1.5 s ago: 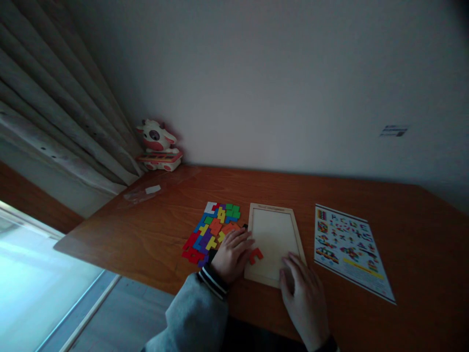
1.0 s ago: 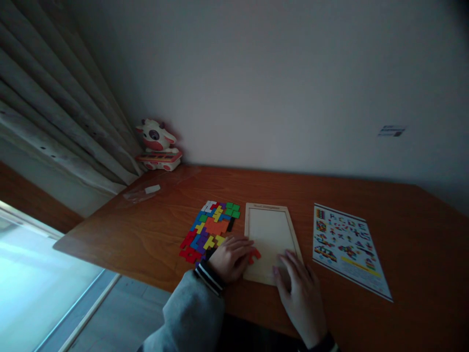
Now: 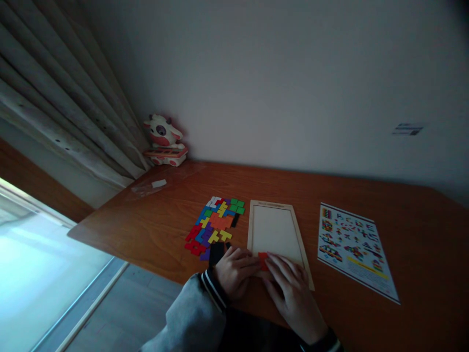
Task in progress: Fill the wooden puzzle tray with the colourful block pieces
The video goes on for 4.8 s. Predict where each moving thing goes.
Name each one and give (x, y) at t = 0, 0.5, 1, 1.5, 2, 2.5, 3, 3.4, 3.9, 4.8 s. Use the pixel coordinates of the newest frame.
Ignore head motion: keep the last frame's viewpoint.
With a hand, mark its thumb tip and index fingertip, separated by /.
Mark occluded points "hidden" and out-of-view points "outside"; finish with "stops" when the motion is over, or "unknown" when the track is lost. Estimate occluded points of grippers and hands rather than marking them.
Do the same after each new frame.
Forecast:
orange U-shaped puzzle piece: (263, 261) (259, 263) (257, 269) (252, 266) (248, 263) stops
left hand: (252, 276)/(265, 268) (245, 262)/(256, 252) (222, 228)/(223, 219) (222, 228)/(225, 222) (224, 231)/(225, 225) (225, 232)/(225, 226) (224, 230)/(226, 227) (226, 232)/(228, 227) (225, 232)/(227, 225) (222, 226)/(225, 217)
right hand: (266, 280)/(264, 261) (268, 281)/(259, 267) (268, 281)/(262, 264) (241, 245)/(237, 238) (228, 230)/(227, 220) (230, 232)/(227, 221) (229, 233)/(227, 222) (228, 234)/(226, 220) (230, 232)/(225, 220) (235, 228)/(234, 218)

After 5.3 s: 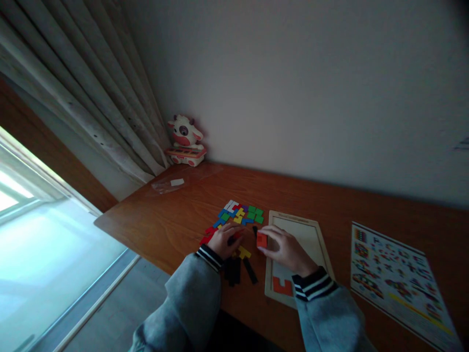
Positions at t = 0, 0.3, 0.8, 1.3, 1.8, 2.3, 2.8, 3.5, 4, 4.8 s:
orange U-shaped puzzle piece: (237, 236) (237, 235) (235, 236) (238, 233) (282, 281) (280, 279) (293, 292) (299, 301) stops
orange U-shaped puzzle piece: (262, 240) (265, 247) (263, 247) (326, 287) (317, 307) (329, 306) (335, 306) (334, 308) (330, 307) (337, 311)
orange U-shaped puzzle piece: (264, 240) (268, 247) (267, 246) (328, 287) (313, 305) (318, 301) (321, 301) (320, 302) (318, 302) (321, 304)
orange U-shaped puzzle piece: (266, 241) (270, 248) (269, 247) (331, 288) (316, 307) (321, 303) (324, 303) (323, 305) (321, 304) (324, 307)
left hand: (241, 238)/(246, 228) (240, 237)/(245, 228) (240, 238)/(245, 229) (241, 236)/(245, 224) (283, 295)/(296, 283) (283, 285)/(279, 264) (295, 292)/(292, 289) (292, 319)/(302, 300) (295, 321)/(303, 305) (286, 302)/(296, 295)
right hand: (260, 246)/(257, 233) (266, 253)/(260, 240) (264, 252)/(258, 237) (325, 294)/(325, 274) (311, 312)/(309, 289) (314, 308)/(317, 286) (317, 307)/(317, 285) (316, 307)/(315, 285) (315, 308)/(314, 285) (317, 311)/(319, 288)

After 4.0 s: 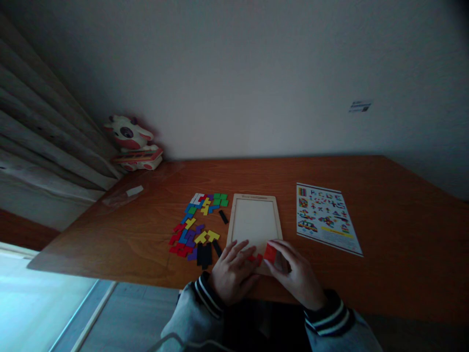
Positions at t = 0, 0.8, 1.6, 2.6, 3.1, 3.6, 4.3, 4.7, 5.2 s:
orange U-shaped puzzle piece: (270, 253) (271, 254) (249, 253) (274, 255) (280, 261) (276, 263) (260, 269) stops
orange U-shaped puzzle piece: (272, 254) (273, 255) (262, 255) (285, 251) (288, 249) (283, 251) (264, 274) (270, 262) (278, 256)
orange U-shaped puzzle piece: (274, 255) (275, 256) (265, 256) (288, 253) (291, 250) (286, 252) (267, 275) (273, 263) (280, 256)
left hand: (257, 276)/(262, 261) (248, 264)/(255, 256) (244, 265)/(250, 248) (274, 283)/(281, 262) (270, 275)/(278, 267) (260, 275)/(268, 266) (239, 276)/(246, 266) (238, 277)/(242, 268) (232, 276)/(237, 266)
right hand: (271, 259)/(268, 243) (271, 261)/(270, 243) (262, 262)/(264, 246) (285, 256)/(285, 244) (286, 255)/(288, 242) (283, 259)/(282, 243) (267, 283)/(261, 265) (273, 271)/(272, 253) (279, 267)/(281, 247)

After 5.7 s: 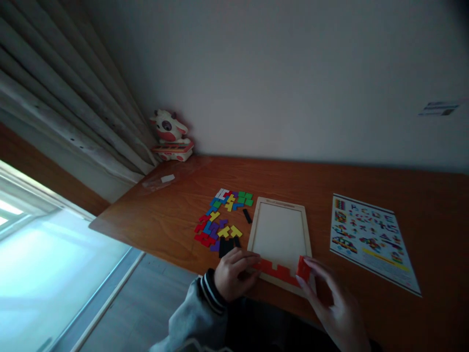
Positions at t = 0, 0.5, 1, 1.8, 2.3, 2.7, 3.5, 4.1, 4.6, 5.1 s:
orange U-shaped puzzle piece: (303, 269) (296, 263) (297, 256) (303, 254) (279, 273) (274, 268) (273, 229) (274, 205) (269, 196) (266, 197)
orange U-shaped puzzle piece: (306, 270) (307, 263) (309, 259) (307, 259) (278, 274) (284, 265) (308, 246) (283, 213) (280, 206) (276, 206)
left hand: (258, 273)/(264, 261) (202, 241)/(204, 233) (217, 243)/(219, 235) (233, 251)/(237, 243) (268, 272)/(270, 255) (265, 267)/(267, 256) (265, 234)/(271, 229) (271, 217)/(273, 217) (271, 223)/(271, 211) (269, 223)/(270, 212)
right hand: (304, 281)/(306, 263) (305, 276)/(310, 254) (305, 269)/(309, 252) (305, 270)/(309, 250) (280, 282)/(276, 264) (284, 275)/(284, 261) (308, 255)/(309, 246) (286, 216)/(280, 211) (280, 222)/(273, 209) (279, 222)/(273, 209)

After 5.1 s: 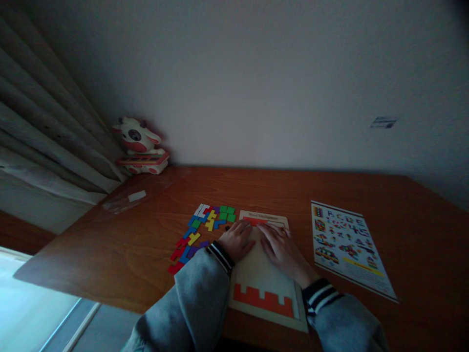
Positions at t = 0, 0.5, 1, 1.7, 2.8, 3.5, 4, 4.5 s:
left hand: (254, 241)/(254, 228) (239, 229)/(236, 214) (233, 222)/(233, 214) (215, 277)/(213, 252) (224, 220)/(227, 219) (225, 223)/(227, 217) (221, 220)/(222, 210) (216, 215)/(218, 208)
right hand: (264, 240)/(257, 225) (274, 242)/(274, 222) (268, 232)/(269, 217) (294, 278)/(288, 258) (230, 223)/(230, 215) (229, 209)/(231, 205) unknown

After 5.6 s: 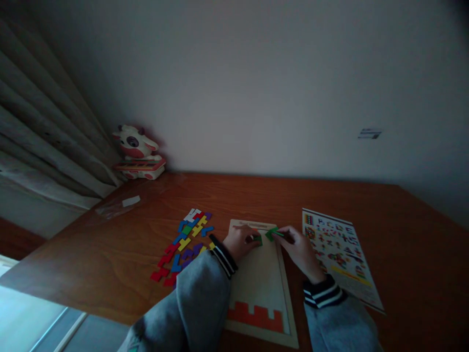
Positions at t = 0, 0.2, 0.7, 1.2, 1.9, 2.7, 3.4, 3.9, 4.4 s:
green square puzzle piece: (278, 235) (282, 234) (282, 236) (272, 243) (271, 249) (268, 238) (264, 234) (264, 234) (267, 244)
left hand: (259, 243)/(260, 237) (264, 242)/(265, 237) (266, 253)/(266, 242) (265, 253)/(267, 238) (269, 258)/(268, 240) (260, 237)/(261, 237) (259, 237)/(259, 236) (259, 235)/(259, 232) (260, 249)/(264, 247)
right hand: (275, 235)/(276, 235) (276, 233)/(277, 234) (277, 235)/(277, 235) (276, 245)/(270, 241) (276, 250)/(271, 245) (270, 243)/(269, 235) (273, 240)/(268, 233) (271, 238)/(270, 236) (278, 249)/(272, 246)

